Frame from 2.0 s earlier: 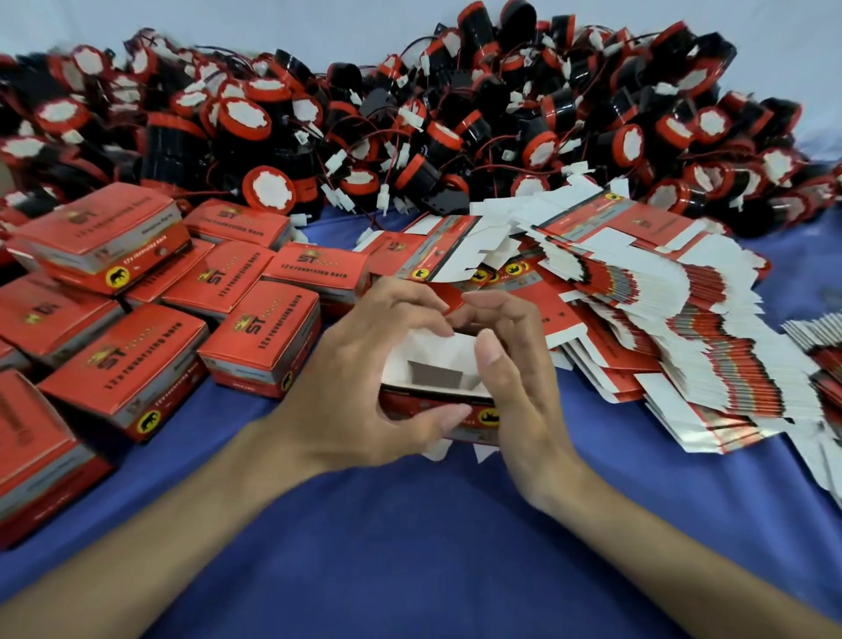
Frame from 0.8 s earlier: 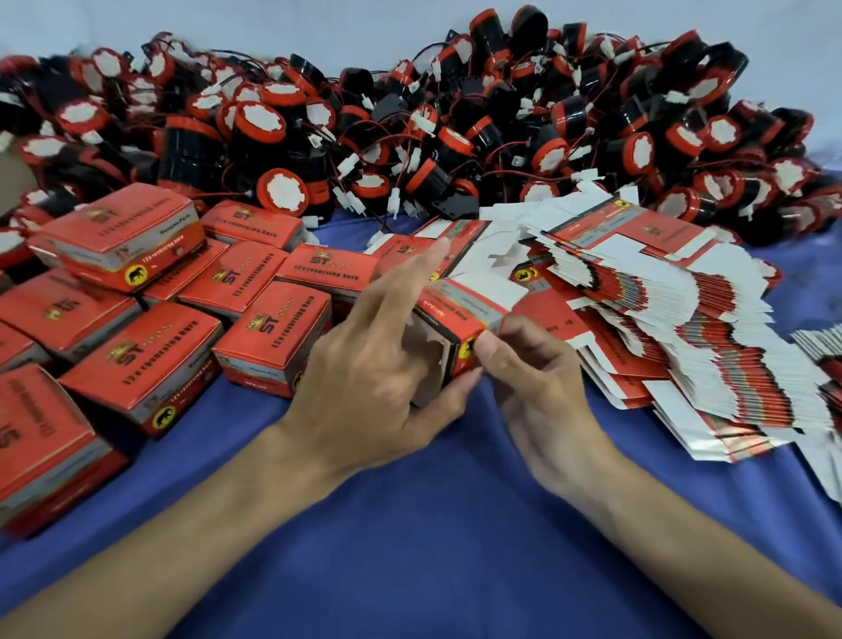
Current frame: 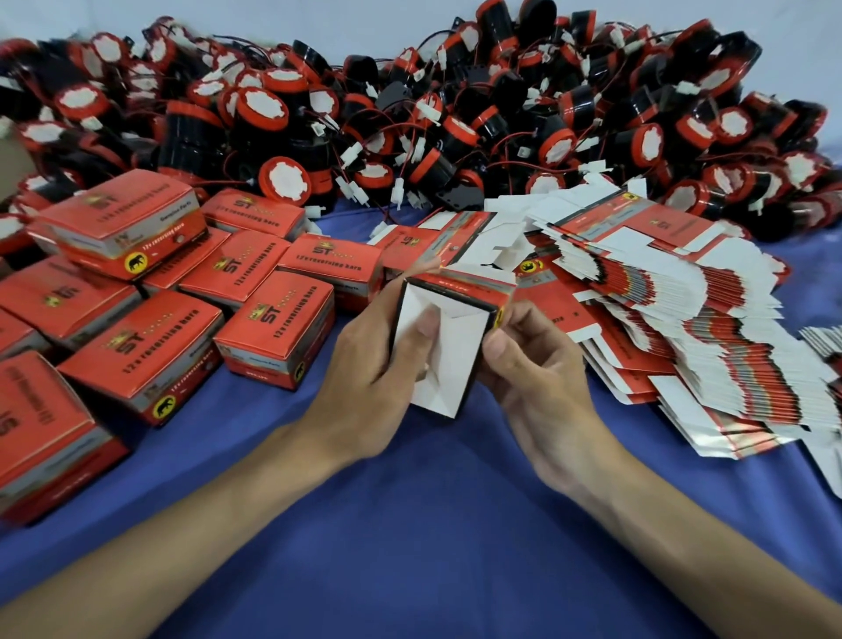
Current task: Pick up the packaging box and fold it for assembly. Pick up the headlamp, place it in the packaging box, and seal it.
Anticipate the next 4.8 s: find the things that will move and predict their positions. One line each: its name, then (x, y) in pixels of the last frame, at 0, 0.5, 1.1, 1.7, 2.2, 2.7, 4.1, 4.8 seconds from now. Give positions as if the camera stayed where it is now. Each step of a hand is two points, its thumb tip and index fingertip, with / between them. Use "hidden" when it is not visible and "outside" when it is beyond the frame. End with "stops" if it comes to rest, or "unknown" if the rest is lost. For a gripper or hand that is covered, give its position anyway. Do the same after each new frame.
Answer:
red cardboard packaging box: (450, 336) (465, 345) (464, 347) (450, 340) (423, 319) (426, 310) (410, 269) (412, 278)
black and red headlamp: (462, 196) (462, 196) (462, 196) (462, 196) hidden hidden (384, 325) (391, 311)
left hand: (437, 303)/(455, 273) (434, 311)/(456, 276) (438, 316)/(453, 265) (399, 304)/(439, 257) (393, 289)/(386, 243) (395, 315)/(380, 239) (412, 330)/(370, 275) (422, 305)/(398, 239)
right hand: (490, 348)/(481, 332) (459, 364)/(486, 318) (443, 357)/(457, 302) (436, 356)/(439, 366) (431, 210)/(410, 226) (424, 204)/(463, 162) (428, 307)/(376, 279) (441, 282)/(425, 266)

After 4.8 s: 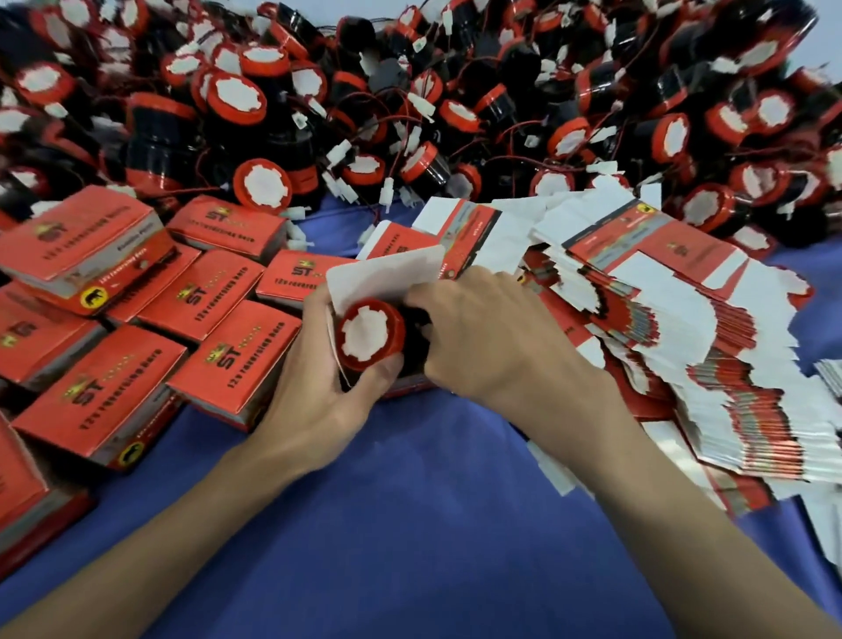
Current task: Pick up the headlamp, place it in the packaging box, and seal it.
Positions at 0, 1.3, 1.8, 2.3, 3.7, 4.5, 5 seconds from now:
red cardboard packaging box: (388, 323) (397, 336) (405, 347) (400, 341) (390, 346) (397, 347) (396, 365)
black and red headlamp: (375, 335) (388, 342) (406, 348) (395, 345) hidden hidden hidden
left hand: (398, 354)/(374, 279) (407, 362)/(390, 301) (381, 346)/(392, 312) (373, 341)/(383, 305) (375, 323)/(380, 334) (395, 365)/(394, 331) (402, 363)/(387, 332)
right hand: (422, 320)/(407, 297) (385, 359)/(395, 362) (413, 447)/(393, 359) (400, 364)/(431, 371) (374, 353)/(396, 329) (394, 377)/(390, 386) (398, 375)/(372, 356)

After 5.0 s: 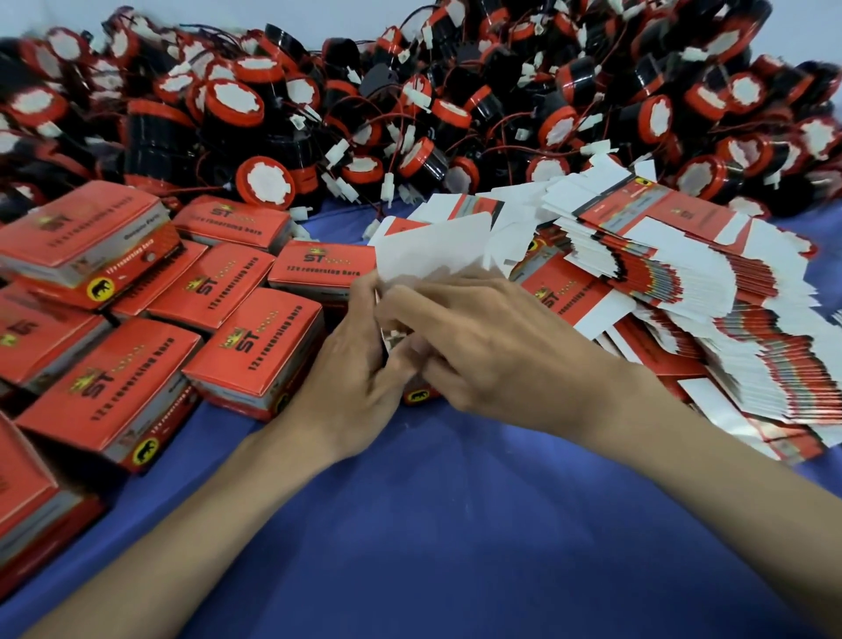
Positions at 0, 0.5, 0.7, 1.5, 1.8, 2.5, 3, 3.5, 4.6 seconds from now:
red cardboard packaging box: (428, 329) (434, 330) (431, 334) (440, 360) (431, 349) (436, 360) (437, 355) (444, 356) (424, 298)
left hand: (439, 318)/(412, 303) (435, 348)/(426, 313) (416, 341)/(419, 307) (447, 344)/(441, 288) (461, 345)/(446, 279) (423, 330)/(444, 312) (444, 354)/(454, 295) (438, 349)/(449, 314) (429, 303)/(421, 266)
right hand: (427, 345)/(398, 328) (391, 380)/(427, 364) (396, 360)/(406, 353) (461, 322)/(428, 322) (481, 349)/(447, 328) (504, 288)/(473, 279) (467, 337)/(461, 305) (469, 353)/(465, 324) (431, 263)/(480, 294)

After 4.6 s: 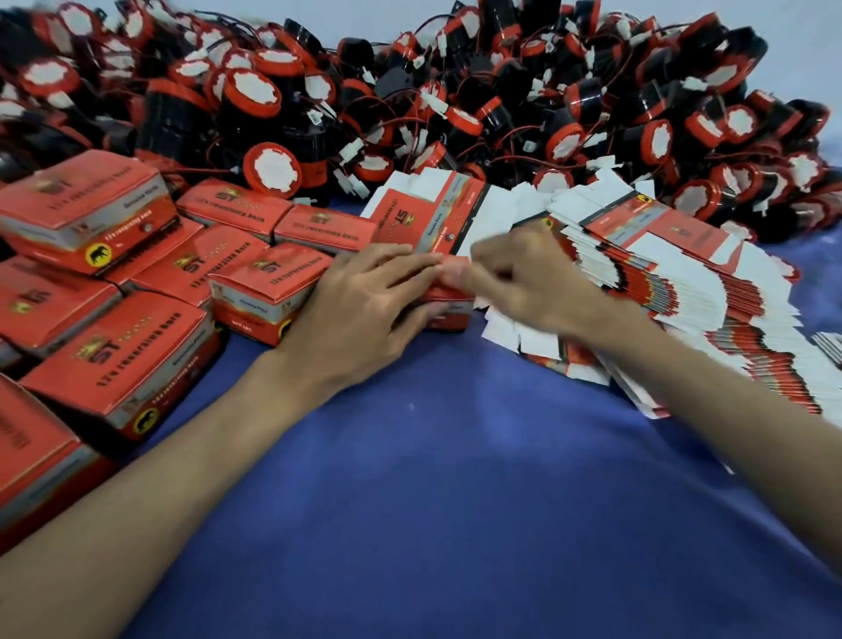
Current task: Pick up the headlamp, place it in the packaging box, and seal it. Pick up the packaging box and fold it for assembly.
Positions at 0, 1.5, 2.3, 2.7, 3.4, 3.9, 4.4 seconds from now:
red cardboard packaging box: (441, 292) (414, 246) stops
red cardboard packaging box: (651, 228) (651, 228) (586, 243) (473, 285) (452, 310) (468, 372) (449, 355)
black and red headlamp: (435, 159) (451, 378) (409, 310) (447, 329) stops
left hand: (438, 301)/(431, 265) (476, 428)/(478, 325) (417, 336)/(413, 261) (447, 302)/(427, 269) (395, 281)/(421, 299) (461, 373)/(467, 359) (419, 357)/(424, 369)
right hand: (443, 261)/(488, 294) (452, 413)/(442, 326) (620, 272)/(599, 251) (610, 282)/(562, 302) (494, 316)/(505, 259) (528, 310)/(515, 264) (415, 462)/(468, 263)

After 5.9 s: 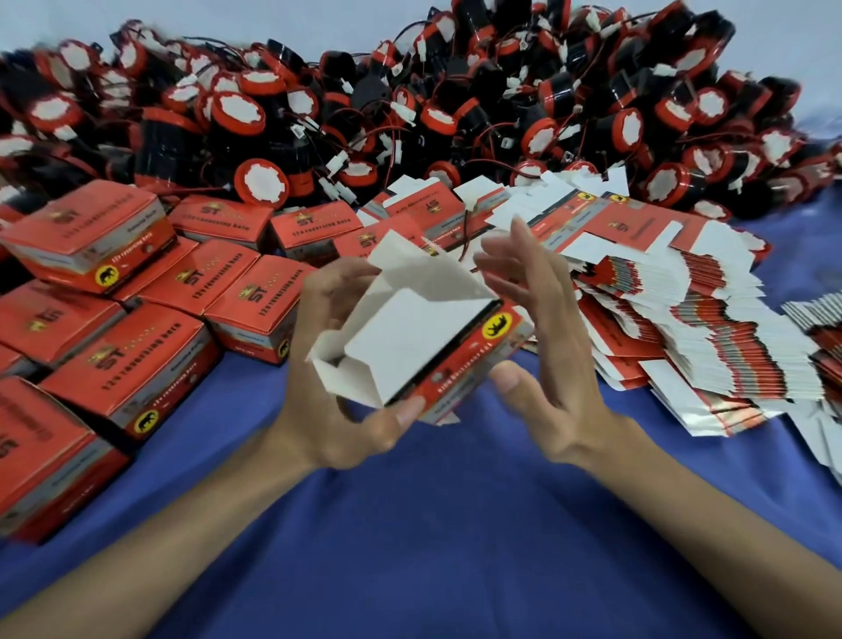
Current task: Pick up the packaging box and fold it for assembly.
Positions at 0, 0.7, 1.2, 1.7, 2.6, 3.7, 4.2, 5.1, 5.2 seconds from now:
red cardboard packaging box: (424, 336) (424, 338) (421, 339) (444, 336) (452, 356) (437, 362) (438, 364) (445, 363) (441, 369)
left hand: (409, 371)/(386, 300) (435, 336)/(390, 289) (452, 352)/(350, 281) (464, 344)/(376, 267) (425, 288)/(429, 325) (470, 376)/(454, 332) (403, 309)/(441, 293) (434, 351)/(436, 316) (426, 346)/(430, 316)
right hand: (493, 329)/(510, 221) (460, 330)/(502, 223) (472, 330)/(481, 259) (481, 325)/(512, 263) (501, 333)/(474, 309) (446, 372)/(467, 356) (454, 348)/(464, 352) (459, 343)/(467, 275) (466, 357)/(452, 285)

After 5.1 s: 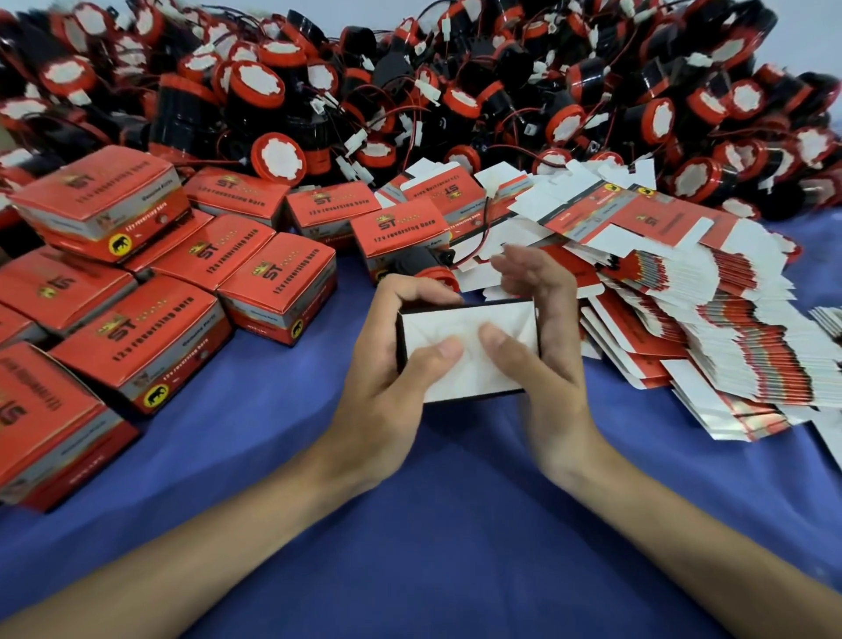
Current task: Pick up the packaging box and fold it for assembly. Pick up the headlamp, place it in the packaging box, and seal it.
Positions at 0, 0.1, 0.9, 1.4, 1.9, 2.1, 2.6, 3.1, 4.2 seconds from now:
red cardboard packaging box: (467, 350) (462, 357) (477, 342) (464, 293) (414, 323) (402, 323) (403, 286) (404, 299) (421, 309)
black and red headlamp: (426, 270) (426, 270) hidden hidden hidden hidden (531, 220) (420, 299) (420, 289)
left hand: (457, 337)/(459, 302) (449, 332)/(453, 301) (505, 378)/(473, 279) (454, 325)/(438, 250) (375, 317)/(395, 304) (358, 326)/(403, 314) (408, 274)/(370, 276) (387, 290)/(394, 287) (405, 321)/(401, 281)
right hand: (482, 331)/(493, 260) (489, 346)/(477, 271) (504, 318)/(513, 268) (432, 349)/(439, 306) (483, 261)/(475, 195) (418, 329)/(411, 264) (525, 163)/(527, 178) (379, 336)/(405, 232) (402, 314)/(424, 253)

